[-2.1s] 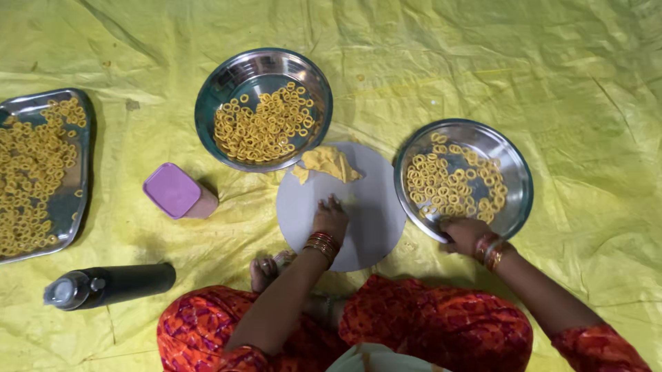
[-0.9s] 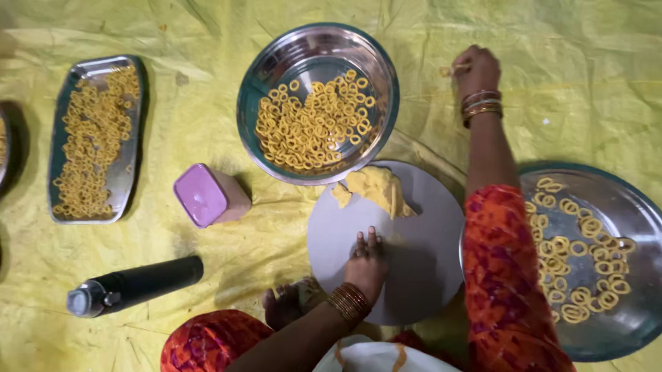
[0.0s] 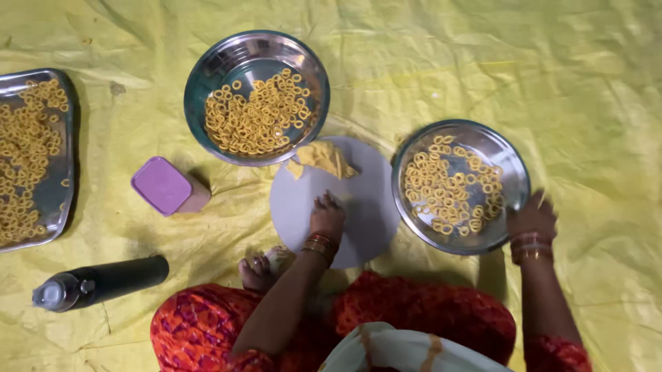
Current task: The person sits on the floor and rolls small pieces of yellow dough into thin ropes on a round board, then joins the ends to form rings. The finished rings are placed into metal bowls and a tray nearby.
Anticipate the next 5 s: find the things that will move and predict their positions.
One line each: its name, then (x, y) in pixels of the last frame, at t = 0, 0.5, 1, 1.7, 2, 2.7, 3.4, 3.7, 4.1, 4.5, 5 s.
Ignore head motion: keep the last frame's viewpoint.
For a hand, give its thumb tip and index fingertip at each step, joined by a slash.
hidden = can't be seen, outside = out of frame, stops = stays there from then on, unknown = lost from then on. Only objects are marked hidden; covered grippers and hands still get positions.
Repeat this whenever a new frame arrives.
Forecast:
smaller round steel bowl of dough rings: (460, 187) (456, 158) (396, 108) stops
small piece of yellow dough / thin rope: hidden hidden hidden (354, 165) (343, 211) (345, 216) (341, 219) (339, 220) (333, 220) (334, 211) (337, 208)
left hand: (333, 212)/(330, 199) (338, 214)/(332, 201) (333, 212)/(334, 199) (338, 246)/(336, 205) (342, 233)/(332, 199) (330, 244)/(309, 195) (303, 248)/(312, 214) (304, 237)/(311, 213) (306, 232)/(313, 213) (312, 251)/(312, 206) (313, 218)/(310, 200)
right hand: (506, 205)/(540, 187) (505, 193)/(512, 188) (413, 169)/(419, 158) (363, 169)/(361, 162) (342, 231)/(351, 206) (351, 224)/(346, 214) (342, 225)/(341, 218) (330, 237)/(344, 212) (311, 241)/(341, 213) (314, 221)/(344, 192) (322, 218)/(344, 191)

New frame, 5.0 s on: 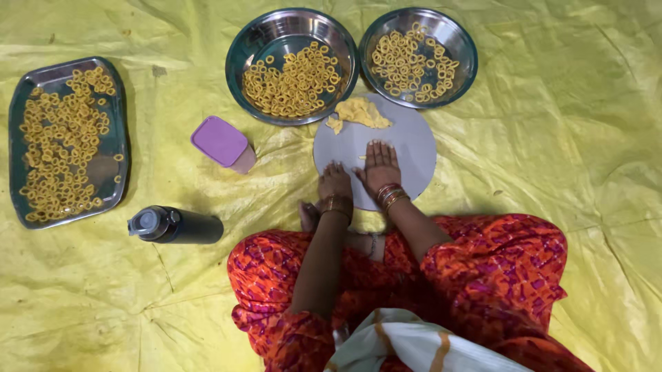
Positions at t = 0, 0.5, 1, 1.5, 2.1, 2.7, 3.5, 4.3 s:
small piece of yellow dough / thin rope: (368, 157) hidden hidden hidden (381, 162) (370, 160) (379, 150) (381, 145)
right hand: (356, 168)/(372, 142) (356, 161)/(366, 136) (356, 160)/(366, 136) (355, 164)/(357, 140) (354, 189)/(360, 163) (356, 184)/(373, 155) (364, 168)/(387, 140) (376, 155)/(393, 133)

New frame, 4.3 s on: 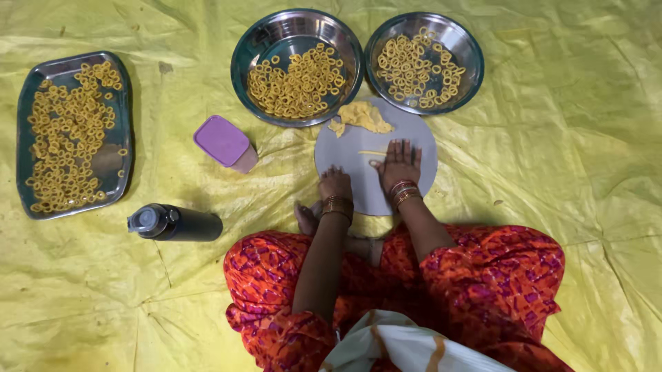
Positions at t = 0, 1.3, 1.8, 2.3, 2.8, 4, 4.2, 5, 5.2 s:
small piece of yellow dough / thin rope: (381, 153) (380, 157) (378, 155) (378, 156) (375, 163) (382, 166) (379, 170) stops
left hand: (342, 178)/(340, 169) (340, 181)/(340, 174) (339, 181)/(339, 168) (336, 184)/(338, 175) (337, 184)/(340, 170) (330, 193)/(332, 163) stops
right hand: (375, 163)/(393, 142) (368, 172)/(388, 148) (366, 165)/(387, 144) (365, 170)/(388, 148) (353, 189)/(372, 156) (348, 174)/(356, 147) (345, 181)/(351, 156) (343, 190)/(347, 166) (351, 189)/(356, 164)

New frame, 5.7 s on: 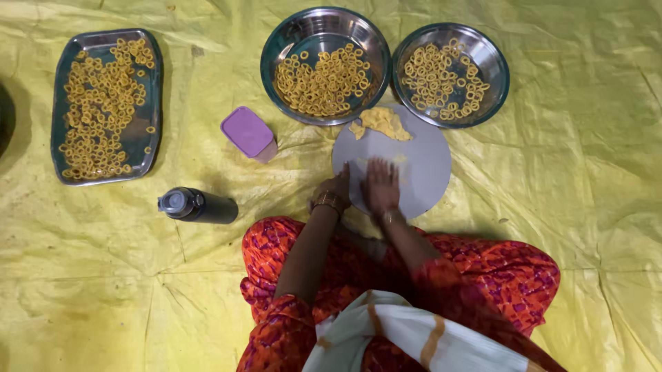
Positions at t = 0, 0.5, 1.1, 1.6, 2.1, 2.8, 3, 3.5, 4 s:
small piece of yellow dough / thin rope: (380, 172) (382, 164) (384, 157) (389, 155) (394, 153) (397, 165) (402, 167) (407, 163) (395, 167)
right hand: (360, 182)/(371, 159) (365, 178)/(381, 154) (367, 163)/(392, 143) (374, 161)/(402, 140) (377, 164)/(405, 146) (383, 191)/(414, 166) (393, 186)/(421, 161) (397, 179)/(430, 160) (376, 189)/(403, 165)

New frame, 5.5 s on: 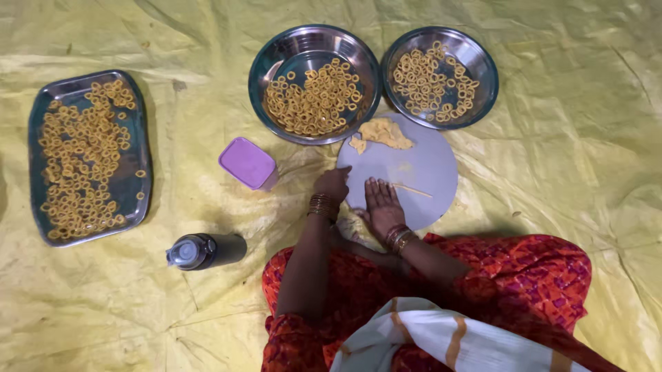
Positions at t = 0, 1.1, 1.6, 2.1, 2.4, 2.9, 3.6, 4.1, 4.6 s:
small piece of yellow dough / thin rope: (400, 187) (398, 182) (398, 177) (398, 179) (397, 199) (389, 197) (390, 198) (397, 198) (405, 191)
left hand: (343, 181)/(350, 168) (344, 183)/(355, 171) (342, 188)/(353, 175) (346, 186)/(353, 176) (346, 186)/(353, 176) (359, 201)/(357, 194) (367, 200)/(367, 193) (364, 195)/(368, 192) (385, 186)/(382, 183)
right hand: (357, 208)/(369, 179) (362, 195)/(378, 165) (364, 185)/(385, 159) (364, 187)/(385, 163) (366, 222)/(381, 195) (421, 198)/(415, 187) (409, 187)/(416, 196) (495, 147)/(483, 172) (511, 148)/(483, 168)

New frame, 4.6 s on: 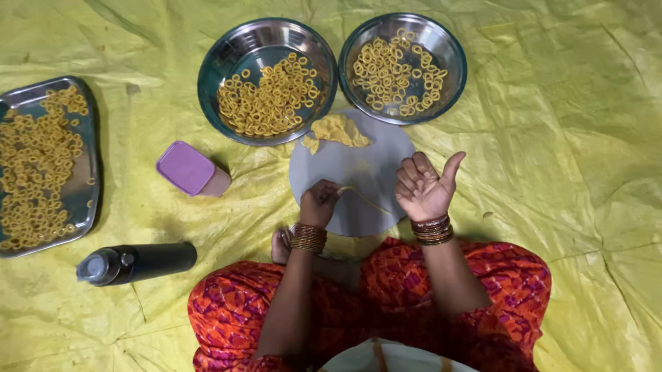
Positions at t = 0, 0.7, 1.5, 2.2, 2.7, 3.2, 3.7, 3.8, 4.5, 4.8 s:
small piece of yellow dough / thin rope: (362, 197) (360, 199) (346, 193) (342, 192) (341, 195) (342, 199) (342, 200) (342, 200) (355, 200) (350, 204)
small yellow dough ring: hidden hidden hidden hidden (338, 181) (342, 189) (358, 185) (358, 185) (397, 124) hidden
left hand: (340, 192)/(337, 189) (339, 192)/(337, 183) (333, 188)/(334, 180) (338, 189)/(338, 175) (339, 184)/(337, 172) (340, 191)/(340, 175) (339, 190)/(336, 173) (338, 188)/(335, 174) (337, 191)/(339, 183) (338, 197)/(344, 189)
right hand: (464, 151)/(430, 177) (450, 154)/(423, 183) (344, 215)/(354, 170) (350, 200)/(351, 191) (352, 194)/(349, 187) (348, 194)/(348, 187) (361, 186)/(356, 180) (365, 189)/(357, 177) (391, 167)/(385, 160) (359, 209)/(363, 203)

